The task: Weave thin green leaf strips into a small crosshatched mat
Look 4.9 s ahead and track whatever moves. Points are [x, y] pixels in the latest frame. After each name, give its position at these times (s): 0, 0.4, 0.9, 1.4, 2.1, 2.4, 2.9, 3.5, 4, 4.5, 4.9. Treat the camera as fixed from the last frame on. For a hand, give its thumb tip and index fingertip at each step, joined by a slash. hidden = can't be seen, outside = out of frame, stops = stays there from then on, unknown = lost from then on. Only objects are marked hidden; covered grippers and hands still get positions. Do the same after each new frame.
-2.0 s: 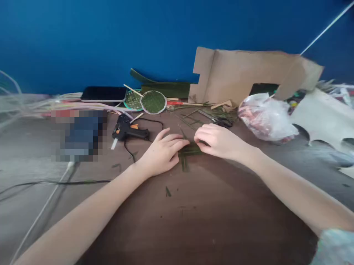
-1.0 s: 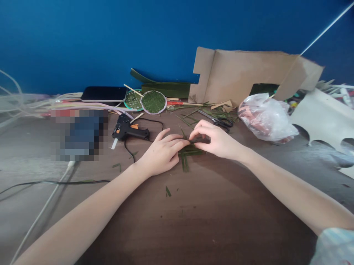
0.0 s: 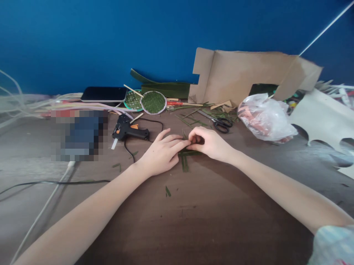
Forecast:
left hand: [176, 151]/[189, 144] [175, 152]/[191, 146] [175, 152]/[189, 146] [175, 151]/[189, 146] [175, 151]/[186, 146] [175, 151]/[188, 144] [174, 152]/[185, 146] [175, 153]/[185, 148] [177, 155]/[187, 154] [180, 155]/[188, 154] [179, 154]/[190, 151]
right hand: [187, 147]/[192, 143] [187, 145]/[193, 145] [193, 140]/[183, 136] [188, 133]/[187, 135] [194, 152]/[195, 153] [191, 155]/[192, 158] [191, 156]/[192, 159] [191, 154]/[192, 155] [191, 155]/[191, 157] [191, 148]/[192, 150] [196, 145]/[198, 145]

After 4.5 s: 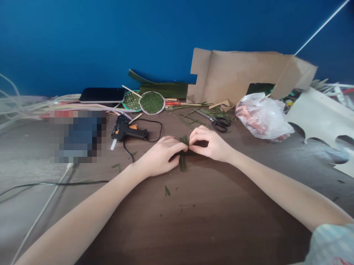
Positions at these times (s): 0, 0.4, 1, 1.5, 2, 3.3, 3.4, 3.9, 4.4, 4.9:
right hand: [189, 148]/[191, 149] [194, 144]/[196, 145] [200, 151]/[202, 151] [200, 149]/[202, 150] [196, 147]/[195, 141] [191, 146]/[194, 146] [192, 145]/[196, 145] [195, 149]/[201, 144] [198, 152]/[204, 145] [195, 148]/[198, 146]

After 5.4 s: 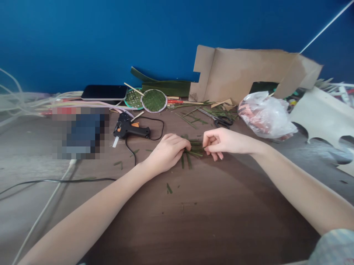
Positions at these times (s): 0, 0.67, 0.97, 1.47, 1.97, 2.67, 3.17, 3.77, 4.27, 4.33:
left hand: [180, 149]/[188, 152] [180, 150]/[188, 152] [180, 149]/[188, 152] [181, 149]/[187, 153] [181, 150]/[188, 152] [181, 150]/[189, 153] [181, 148]/[190, 148] [180, 150]/[189, 146] stops
right hand: [204, 152]/[207, 149] [200, 160]/[201, 160] [208, 157]/[209, 159] [213, 169]/[206, 171] [212, 168]/[207, 171] [201, 159]/[204, 160] [202, 149]/[205, 152] [197, 151]/[203, 151] stops

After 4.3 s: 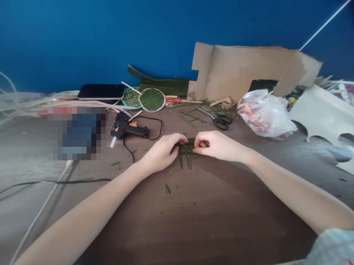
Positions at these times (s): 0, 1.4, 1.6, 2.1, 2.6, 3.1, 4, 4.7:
left hand: [174, 148]/[187, 144] [176, 147]/[186, 144] [175, 147]/[186, 144] [176, 146]/[186, 144] [175, 148]/[186, 144] [175, 149]/[187, 144] [180, 153]/[184, 148] [179, 150]/[185, 149]

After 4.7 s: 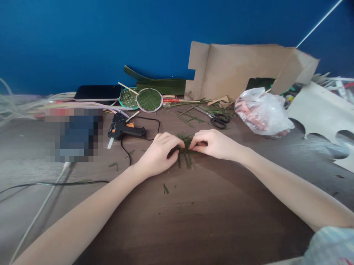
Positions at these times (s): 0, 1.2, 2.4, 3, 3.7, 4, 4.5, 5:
right hand: [195, 148]/[191, 151] [195, 148]/[191, 152] [193, 143]/[194, 145] [194, 150]/[197, 147] [194, 149]/[197, 148] [195, 148]/[194, 147] [195, 148]/[190, 152] [193, 158]/[195, 153]

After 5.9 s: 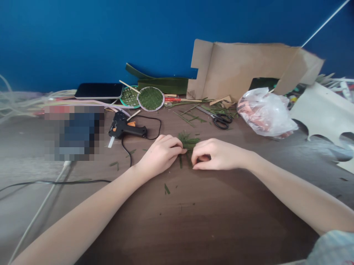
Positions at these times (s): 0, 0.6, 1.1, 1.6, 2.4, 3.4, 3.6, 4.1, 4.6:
left hand: [179, 151]/[184, 154] [179, 150]/[185, 152] [178, 149]/[186, 149] [179, 149]/[186, 150] [174, 145]/[181, 145] [174, 147]/[176, 148] stops
right hand: [194, 167]/[198, 168] [193, 144]/[197, 143] [193, 143]/[198, 143] [193, 143]/[198, 143] [194, 145]/[197, 140] [195, 145]/[197, 139] [194, 145]/[197, 139] [194, 148]/[197, 138] [194, 148]/[197, 138]

